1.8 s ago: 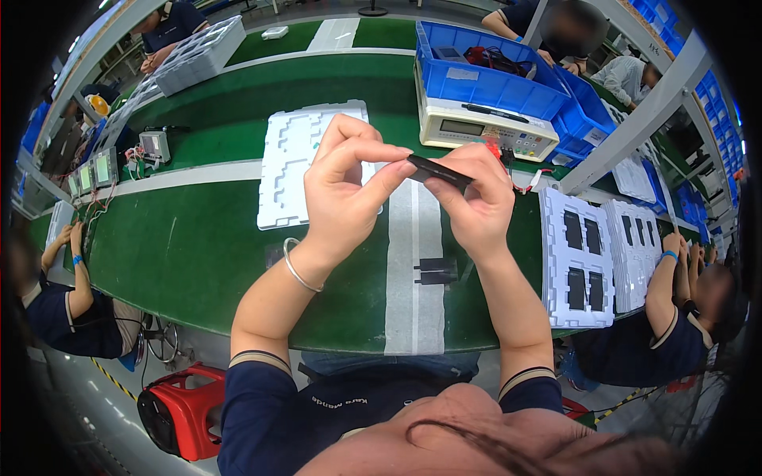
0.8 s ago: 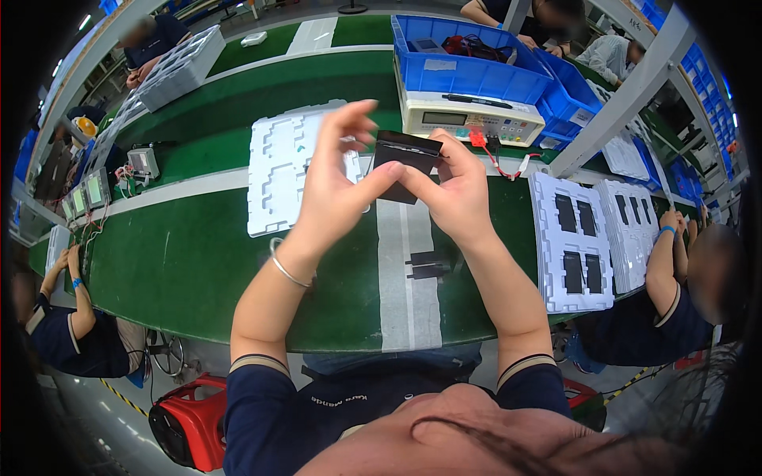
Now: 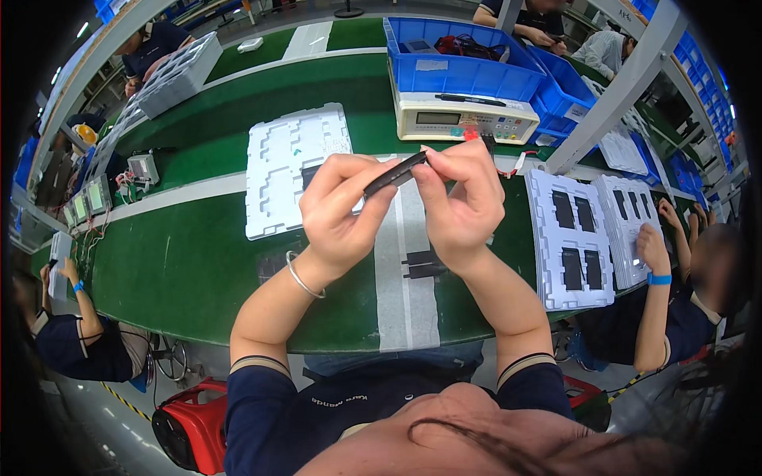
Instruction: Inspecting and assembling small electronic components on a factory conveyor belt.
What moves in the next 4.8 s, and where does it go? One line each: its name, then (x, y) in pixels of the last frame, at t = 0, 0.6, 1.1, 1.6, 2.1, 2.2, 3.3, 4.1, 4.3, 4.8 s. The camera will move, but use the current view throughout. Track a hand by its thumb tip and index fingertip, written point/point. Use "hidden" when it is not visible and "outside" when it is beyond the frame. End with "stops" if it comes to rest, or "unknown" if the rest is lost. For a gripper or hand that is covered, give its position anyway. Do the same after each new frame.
flat black rectangular battery: (395, 175) (398, 176) (403, 177) (398, 197) (392, 174) (392, 172) (403, 177) (392, 173) stops
left hand: (393, 186)/(394, 159) (386, 180)/(381, 169) (399, 189)/(407, 179) (395, 204)/(405, 196) (381, 169)/(403, 164) (381, 168)/(402, 165) (393, 175)/(412, 168) unknown
right hand: (405, 173)/(426, 152) (399, 184)/(408, 166) (417, 177)/(415, 148) (414, 196)/(402, 149) (408, 182)/(425, 127) (420, 172)/(435, 120) (463, 126)/(432, 150) (426, 150)/(427, 156) (427, 149)/(428, 155) (421, 151)/(425, 151)

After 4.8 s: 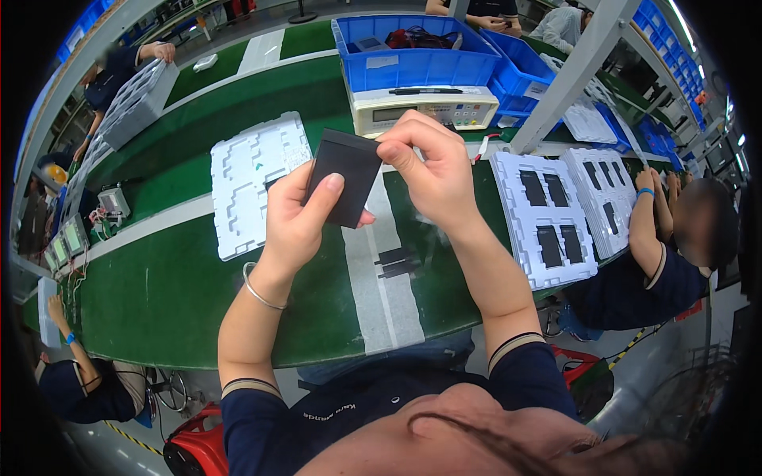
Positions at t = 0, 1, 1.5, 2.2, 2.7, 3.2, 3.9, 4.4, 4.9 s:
flat black rectangular battery: (345, 177) (353, 179) (355, 180) (358, 181) (357, 182) (358, 182) (355, 182) (371, 183) (342, 168)
left hand: (335, 176)/(354, 165) (346, 178)/(362, 169) (351, 182)/(367, 172) (354, 182)/(369, 173) (354, 184)/(368, 174) (356, 185)/(369, 176) (357, 186)/(367, 177) (366, 180)/(374, 182) (340, 173)/(343, 168)
right hand: (374, 149)/(380, 148) (363, 170)/(371, 146) (366, 163)/(376, 149) (370, 158)/(380, 150) unknown

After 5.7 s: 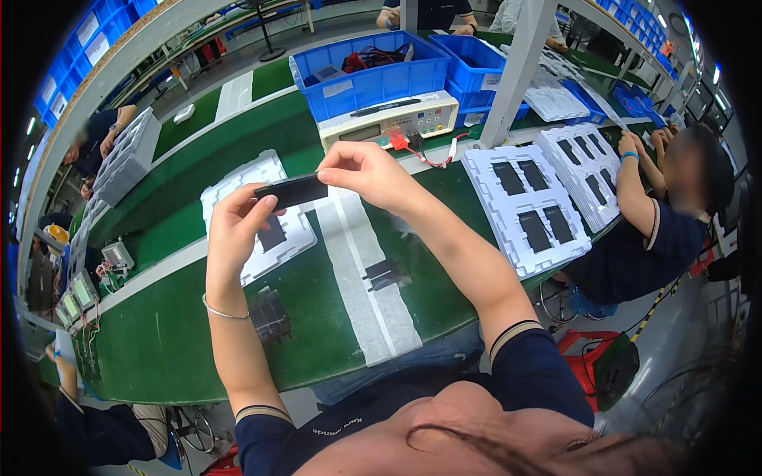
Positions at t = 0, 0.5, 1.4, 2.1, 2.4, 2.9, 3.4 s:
flat black rectangular battery: (292, 192) (214, 219) (234, 236) (239, 250) stops
left hand: (273, 197)/(276, 187) (204, 219)/(201, 212) (227, 249)/(226, 235) (232, 257)/(230, 232) (235, 254)/(233, 234) (234, 226)/(232, 228) (235, 223)/(230, 231)
right hand: (320, 178)/(325, 179) (606, 389)/(576, 385) (599, 379)/(594, 393) (602, 375)/(596, 384) (599, 373)/(594, 377) (591, 367)/(587, 373) (596, 380)/(590, 389)

